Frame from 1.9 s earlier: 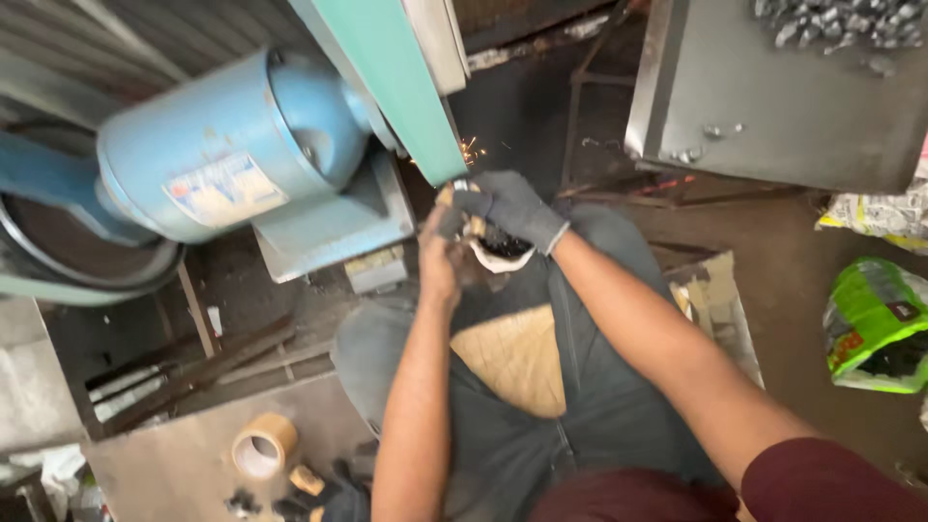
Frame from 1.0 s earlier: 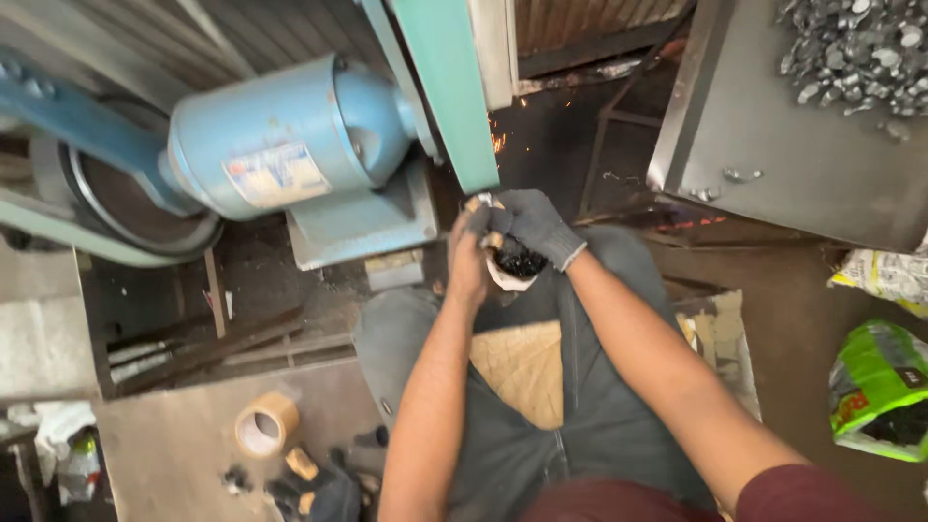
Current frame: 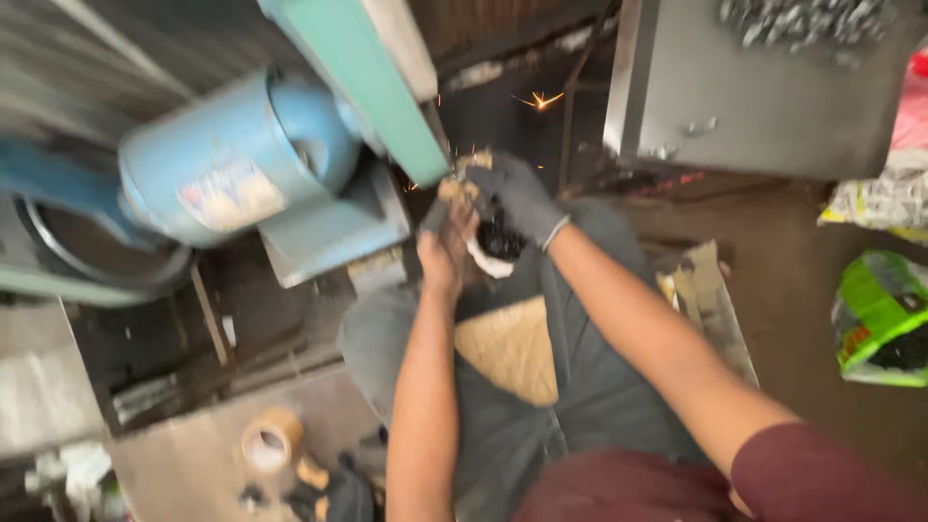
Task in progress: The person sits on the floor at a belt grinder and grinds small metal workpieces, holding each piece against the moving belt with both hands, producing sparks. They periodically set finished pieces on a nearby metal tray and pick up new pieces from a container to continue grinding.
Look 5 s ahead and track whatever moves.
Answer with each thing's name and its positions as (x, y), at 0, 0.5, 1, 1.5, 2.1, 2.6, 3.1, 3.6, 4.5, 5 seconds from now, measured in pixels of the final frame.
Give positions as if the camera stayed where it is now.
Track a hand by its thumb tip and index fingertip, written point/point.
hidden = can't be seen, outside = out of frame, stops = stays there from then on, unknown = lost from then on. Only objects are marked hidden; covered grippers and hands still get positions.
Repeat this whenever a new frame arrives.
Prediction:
small shiny metal workpiece: (460, 173) (465, 206) (454, 190) (464, 200) (471, 197) hidden hidden hidden hidden hidden
small shiny metal workpiece: (700, 128) (700, 128) (700, 128) (700, 128) (700, 128) (689, 99) (461, 228) (455, 228) hidden hidden
left hand: (436, 210)/(451, 187) (448, 228)/(444, 206) (445, 209)/(441, 194) (449, 214)/(453, 207) (448, 229)/(456, 222) (522, 249)/(524, 220) (464, 235)/(450, 210) (438, 224)/(435, 205) (459, 184)/(453, 158) (463, 206)/(465, 193)
right hand: (476, 173)/(467, 168) (474, 222)/(475, 213) (458, 198)/(465, 194) (479, 196)/(477, 182) (489, 174)/(487, 154) (685, 108)/(693, 94) (480, 244)/(477, 213) (454, 229)/(455, 224) (467, 180)/(460, 180) (481, 201)/(473, 194)

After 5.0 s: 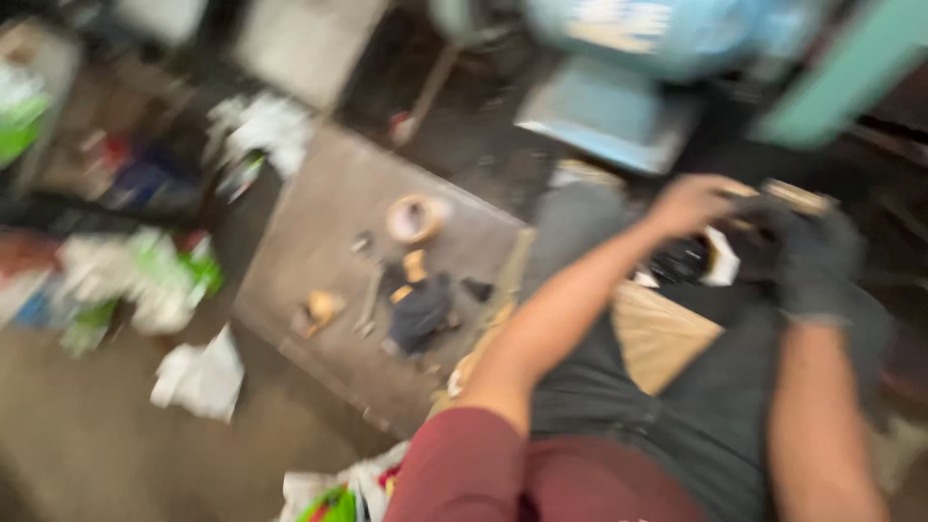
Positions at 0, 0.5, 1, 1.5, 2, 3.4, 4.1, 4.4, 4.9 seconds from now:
small shiny metal workpiece: hidden (768, 175) (747, 202) (745, 175) (746, 195) hidden hidden hidden hidden
small shiny metal workpiece: outside outside outside outside outside (747, 234) (758, 183) (775, 175) (770, 207)
left hand: (752, 204)/(760, 196) (733, 179)/(756, 170) (714, 206)/(726, 185) (712, 186)/(716, 171) (719, 193)/(727, 186) (703, 240)/(714, 225) (712, 189)/(712, 193) (718, 188)/(735, 185) (726, 204)/(719, 207)
right hand: (773, 215)/(770, 203) (808, 165)/(793, 161) (737, 225)/(740, 215) (746, 190)/(742, 196) (780, 191)/(787, 184) (732, 245)/(748, 220) (735, 194)/(725, 211) (744, 179)/(744, 181) (761, 218)/(762, 195)

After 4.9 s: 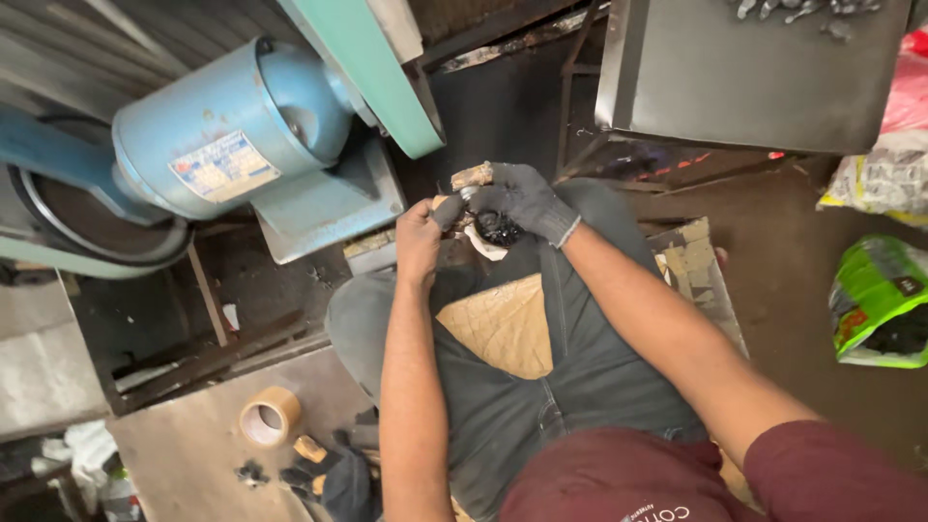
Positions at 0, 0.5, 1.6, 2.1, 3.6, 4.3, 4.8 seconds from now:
small shiny metal workpiece: (467, 193) hidden (438, 162) (453, 157) hidden hidden hidden
left hand: (453, 201)/(454, 203) (452, 160)/(464, 142) (443, 192)/(437, 179) (442, 190)/(449, 168) (500, 255)/(500, 232) (568, 218)/(567, 206) (496, 207)/(477, 171)
right hand: (473, 200)/(461, 183) (474, 130)/(464, 135) (455, 175)/(456, 175) (470, 153)/(466, 147) (645, 99)/(643, 78) unknown

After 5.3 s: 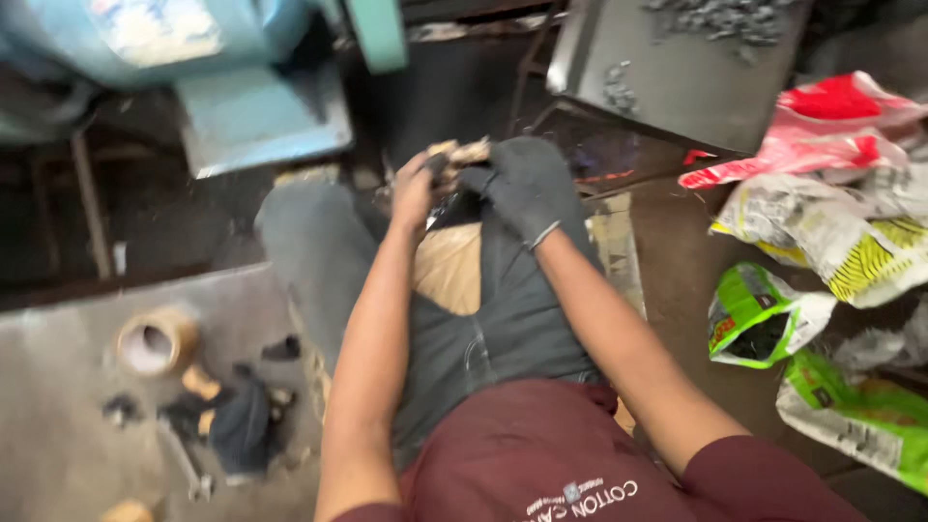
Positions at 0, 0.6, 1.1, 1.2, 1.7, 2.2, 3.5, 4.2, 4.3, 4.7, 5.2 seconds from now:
small shiny metal workpiece: (452, 164) (460, 182) (465, 195) (471, 187) (453, 175) (434, 164) (403, 122) (405, 117) (413, 118) (420, 134) (413, 110)
left hand: (444, 150)/(456, 146) (468, 145)/(481, 133) (443, 159)/(468, 159) (452, 157)/(473, 160) (469, 171)/(469, 170) (450, 168)/(418, 141) (385, 152)/(394, 137) (396, 145)/(406, 130) (399, 143)/(404, 125) (402, 155)/(402, 151) (389, 137)/(404, 127)
right hand: (466, 174)/(468, 157) (492, 149)/(486, 138) unknown

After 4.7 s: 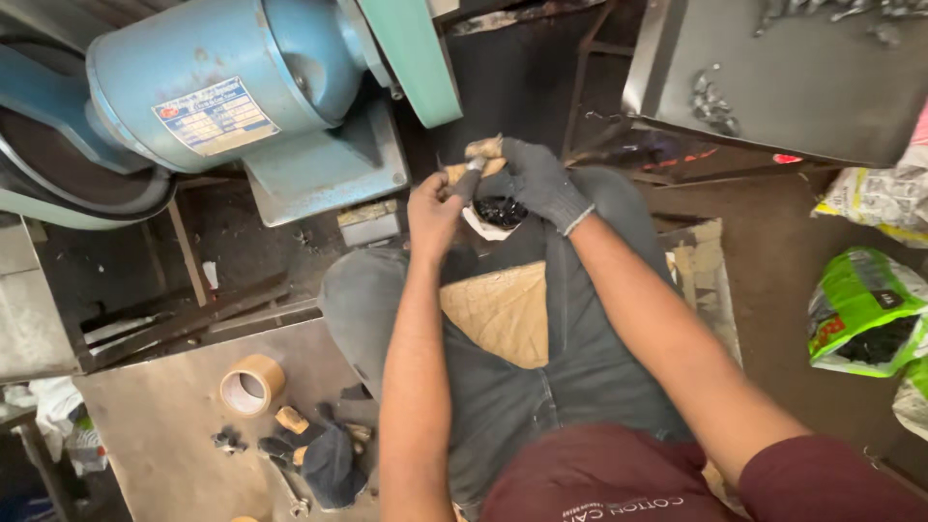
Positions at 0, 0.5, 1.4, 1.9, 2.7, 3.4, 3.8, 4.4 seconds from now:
small shiny metal workpiece: (477, 164) (468, 137) (457, 146) (463, 138) hidden hidden hidden hidden
small shiny metal workpiece: hidden hidden hidden hidden hidden (604, 59) (451, 186) (451, 156)
left hand: (460, 186)/(460, 180) (446, 167)/(460, 149) (441, 177)/(434, 164) (451, 165)/(446, 152) (436, 162)/(453, 144) (512, 171)/(520, 165) (460, 186)/(439, 168) (447, 180)/(451, 172)
right hand: (481, 180)/(480, 152) (484, 117)/(478, 120) (460, 159)/(461, 148) (465, 154)/(465, 138) (478, 116)/(471, 108) (609, 86)/(612, 64) (473, 213)/(476, 201) (454, 172)/(466, 176)

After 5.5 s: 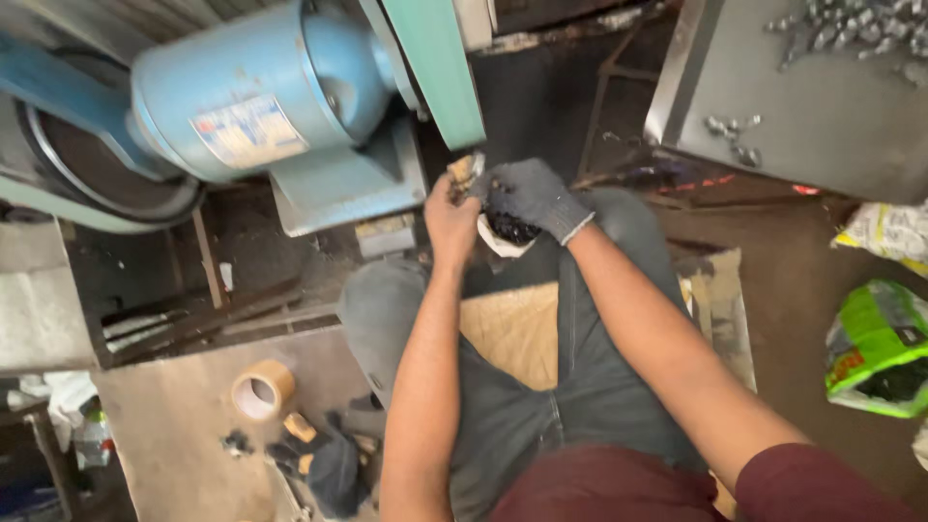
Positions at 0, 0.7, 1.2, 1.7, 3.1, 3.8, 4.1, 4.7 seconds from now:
small shiny metal workpiece: (477, 164) (490, 142) (491, 179) (480, 166) hidden hidden hidden hidden
small shiny metal workpiece: hidden hidden hidden hidden (720, 120) (609, 184) (561, 212) (513, 235)
left hand: (473, 191)/(467, 173) (465, 176)/(482, 157) (472, 199)/(469, 180) (465, 184)/(466, 174) (511, 230)/(509, 204) (535, 225)/(537, 193) (555, 179)/(576, 178) (526, 220)/(515, 201)
right hand: (483, 192)/(484, 178) (502, 132)/(496, 129) (496, 204)/(493, 200) (484, 175)/(490, 173) (722, 127)/(730, 104) (734, 64)/(730, 59) (604, 173)/(596, 174) (558, 235)/(569, 236)

